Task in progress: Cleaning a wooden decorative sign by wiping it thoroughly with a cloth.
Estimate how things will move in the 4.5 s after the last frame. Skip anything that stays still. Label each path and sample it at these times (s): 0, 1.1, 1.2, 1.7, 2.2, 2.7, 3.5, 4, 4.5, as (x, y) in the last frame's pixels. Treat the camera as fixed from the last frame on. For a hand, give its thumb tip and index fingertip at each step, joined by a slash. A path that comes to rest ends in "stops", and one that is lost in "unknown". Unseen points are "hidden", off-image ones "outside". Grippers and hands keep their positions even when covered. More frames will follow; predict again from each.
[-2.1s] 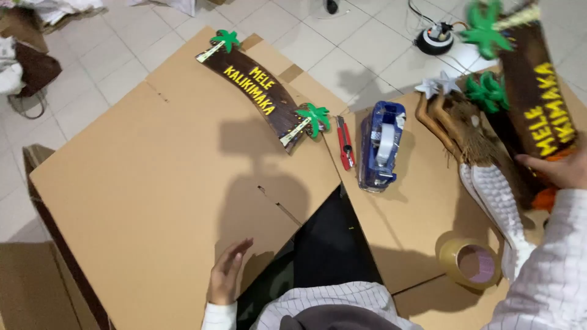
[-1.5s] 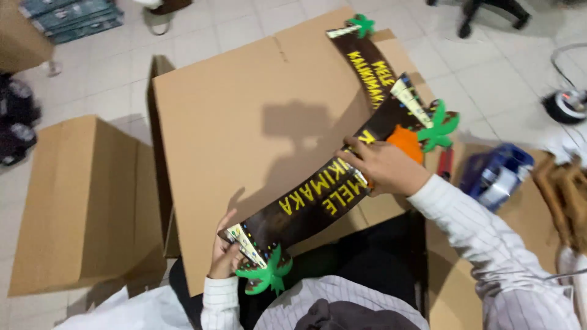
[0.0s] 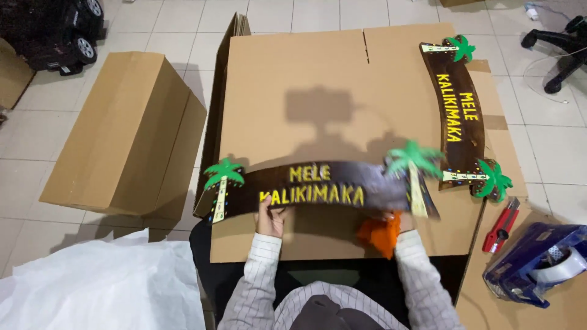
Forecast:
wooden Mele Kalikimaka sign with palm trees: (316, 185) (320, 173) (320, 172) (320, 176) (322, 173) (322, 173) (324, 173) (322, 168) (324, 174)
orange cloth: (381, 233) (399, 224) (406, 214) (361, 171) (295, 182) (404, 169) (323, 166) (303, 168) (391, 164)
left hand: (271, 198)/(269, 192) (265, 207)/(227, 189) (270, 208)/(233, 189) stops
right hand: (386, 201)/(378, 189) (399, 186)/(399, 195) (416, 176)/(413, 186) (326, 162)/(336, 148) (276, 185)/(276, 167) (387, 162)/(394, 147) (299, 165)/(304, 161) (273, 170)/(275, 161) (371, 152)/(375, 145)

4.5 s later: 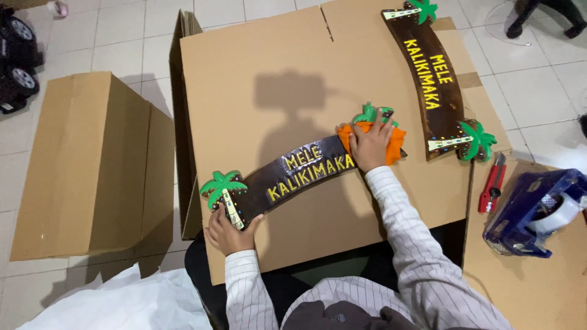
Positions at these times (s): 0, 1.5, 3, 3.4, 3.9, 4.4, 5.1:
orange cloth: (372, 143) (262, 177) (258, 176) (288, 164) (384, 121) (371, 129) (374, 126)
right hand: (350, 134)/(353, 126) (242, 175)/(240, 173) (235, 182)/(242, 176) (265, 168)/(269, 163) (384, 111)/(387, 102) (344, 128)/(352, 128) (367, 117)/(369, 119)

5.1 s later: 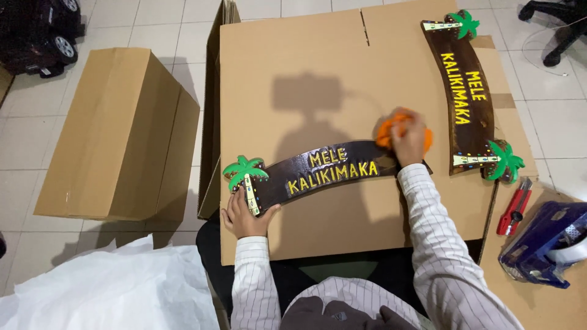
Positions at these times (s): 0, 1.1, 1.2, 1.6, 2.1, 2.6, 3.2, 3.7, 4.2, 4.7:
orange cloth: (402, 134) (409, 126) (419, 123) (419, 131) (427, 135) (435, 138) (436, 152) (436, 153) (432, 162) (435, 159)
right hand: (395, 124)/(398, 127) (398, 112)/(405, 115) (422, 108)/(422, 113) (404, 116)/(413, 119) (409, 123)/(420, 129) (426, 123)/(435, 128) (413, 136)/(430, 139) (409, 139)/(429, 142) (408, 146)/(429, 154) (435, 146)/(440, 151)

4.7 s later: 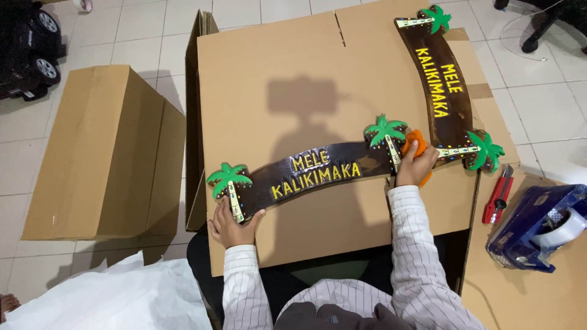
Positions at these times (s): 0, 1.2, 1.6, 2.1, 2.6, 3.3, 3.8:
wooden Mele Kalikimaka sign with palm trees: (314, 171) (315, 171) (313, 171) (315, 172) (315, 172) (320, 161) (322, 161)
orange cloth: (417, 153) (419, 160) (418, 160) (413, 164) (418, 175) (374, 137) (394, 130)
left hand: (264, 212)/(225, 197) (266, 212)/(226, 197) (266, 213)/(226, 198) (265, 213)/(226, 198) (265, 212)/(226, 198) (289, 240)/(257, 225) (301, 240)/(269, 208)
right hand: (415, 141)/(421, 145) (391, 145)/(416, 137) (391, 149)/(405, 143) (394, 181)/(405, 146) (395, 175)/(417, 166) (373, 152)/(370, 131) (395, 130)/(410, 118)

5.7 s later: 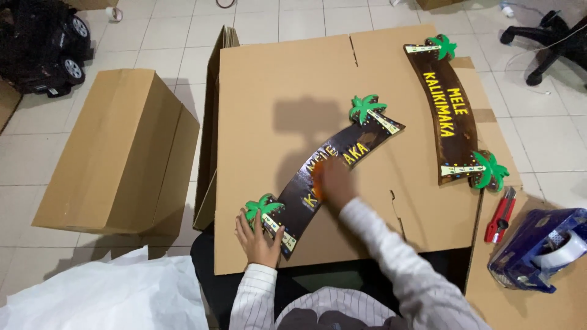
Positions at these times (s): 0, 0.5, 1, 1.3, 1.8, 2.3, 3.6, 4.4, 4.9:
wooden Mele Kalikimaka sign with palm trees: (327, 166) (327, 167) (318, 177) stops
orange cloth: (321, 179) (330, 147) (323, 167) (265, 193) (358, 161) (270, 200) (339, 185) (364, 189) (361, 185)
left hand: (285, 228)/(259, 210) (283, 227)/(259, 210) (250, 203)/(226, 198) stops
right hand: (318, 175)/(319, 175) (326, 140)/(331, 129) (323, 158)/(327, 153) (259, 190)/(257, 178) (356, 155)/(363, 143) (274, 218)/(262, 193) (344, 188)/(334, 175) (370, 188)/(359, 177) (368, 181)/(358, 171)

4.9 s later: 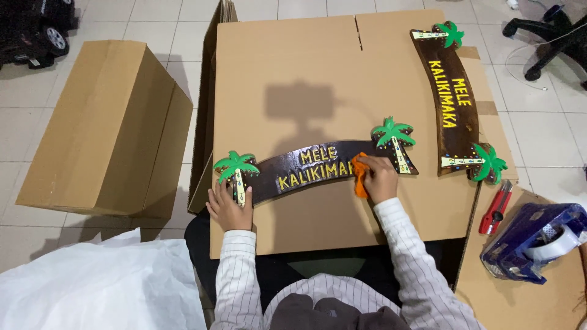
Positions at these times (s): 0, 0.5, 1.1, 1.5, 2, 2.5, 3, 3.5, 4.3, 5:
orange cloth: (361, 175) (352, 186) (331, 178) (323, 150) (399, 156) (381, 148) (384, 143) (385, 138) (395, 127) (385, 160)
right hand: (368, 171)/(359, 161) (360, 186)/(351, 174) (338, 178)/(328, 168) (325, 141)/(318, 132) (406, 151)/(411, 138) (382, 145)/(385, 133) (385, 141)/(390, 129) (388, 136)/(394, 125) (387, 118)/(398, 109) (381, 166)/(379, 148)

